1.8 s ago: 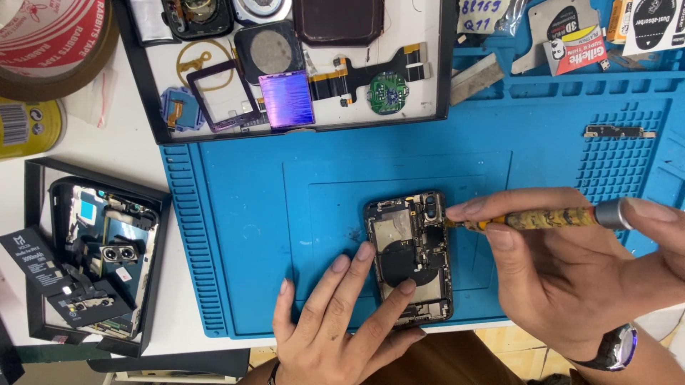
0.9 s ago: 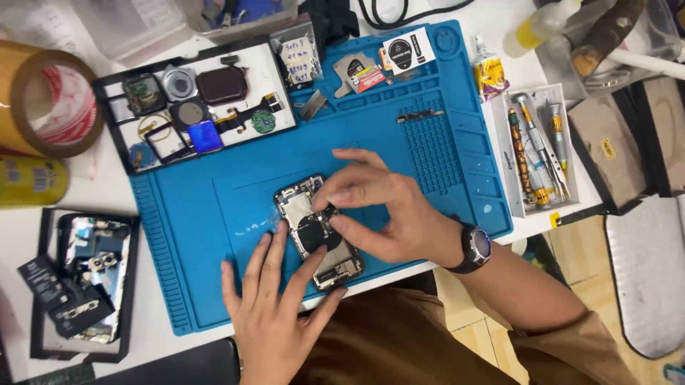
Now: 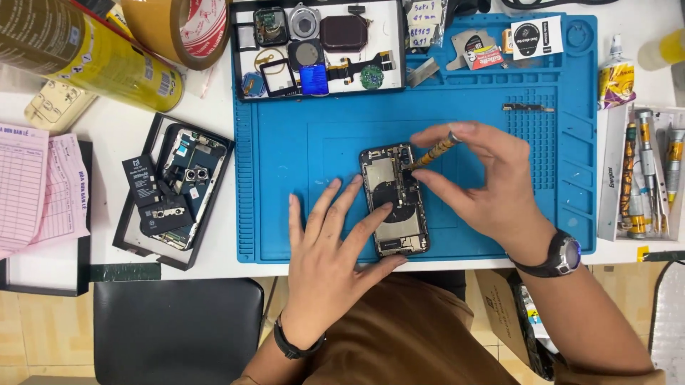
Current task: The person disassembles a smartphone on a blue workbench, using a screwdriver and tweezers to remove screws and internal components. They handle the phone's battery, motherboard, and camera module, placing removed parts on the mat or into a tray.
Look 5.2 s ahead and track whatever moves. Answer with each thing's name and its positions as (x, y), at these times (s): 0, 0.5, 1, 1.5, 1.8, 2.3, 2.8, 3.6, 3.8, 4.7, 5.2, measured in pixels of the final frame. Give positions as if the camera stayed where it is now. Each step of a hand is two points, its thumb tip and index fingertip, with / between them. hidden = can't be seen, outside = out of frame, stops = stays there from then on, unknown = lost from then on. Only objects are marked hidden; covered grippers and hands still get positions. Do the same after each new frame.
yellow precision screwdriver with silver cap: (432, 154) (443, 144) (558, 206) (577, 189) (568, 188) (564, 189) (570, 196) (583, 187) (600, 184) (459, 150) (448, 169)
left hand: (406, 257)/(389, 208) (405, 253)/(389, 206) (404, 256)/(392, 206) (408, 258)/(394, 208) (407, 259)/(394, 209) (407, 260)/(394, 211) (407, 260)/(395, 210) (407, 258)/(395, 210) (408, 257)/(396, 209) (401, 239)/(389, 198) (401, 240)/(389, 200)
right hand: (419, 174)/(447, 131) (428, 164)/(468, 121) (509, 187)/(541, 149) (564, 172)/(550, 148) (570, 170)/(544, 147) (567, 169)/(542, 148) (558, 176)/(548, 160) (562, 172)/(569, 155) (567, 170)/(580, 156) (435, 161)/(482, 125) (431, 175)/(470, 157)

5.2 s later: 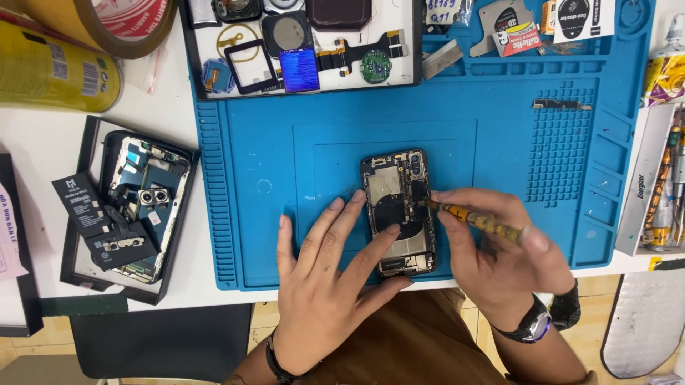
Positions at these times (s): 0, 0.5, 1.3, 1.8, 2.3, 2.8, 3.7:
yellow precision screwdriver with silver cap: (482, 221) (466, 241) (476, 278) (475, 264) (489, 243) (498, 234) (634, 261)
left hand: (409, 276)/(396, 231) (417, 307)/(402, 261) (402, 166)/(422, 134) (388, 171)/(413, 142) (390, 162)/(398, 133) (393, 162)/(391, 136) (392, 159)/(395, 129)
right hand: (452, 212)/(525, 231) (444, 230)/(497, 241) (465, 280)/(510, 268) (453, 268)/(528, 269) (462, 230)/(546, 240) (467, 225)/(559, 230) (591, 229)/(606, 204)

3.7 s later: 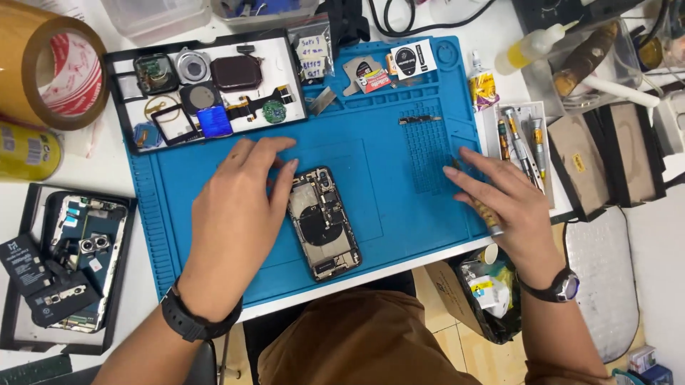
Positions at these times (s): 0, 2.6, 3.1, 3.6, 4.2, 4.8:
opened smartphone chassis with black charging coil: (322, 224) (326, 224) (324, 224) (325, 221) (320, 221) (339, 243)
left hand: (292, 166)/(291, 145) (331, 230)/(322, 170) (326, 216)/(321, 158) (323, 214)/(323, 166) (297, 185)/(298, 160) (314, 248)/(307, 217)

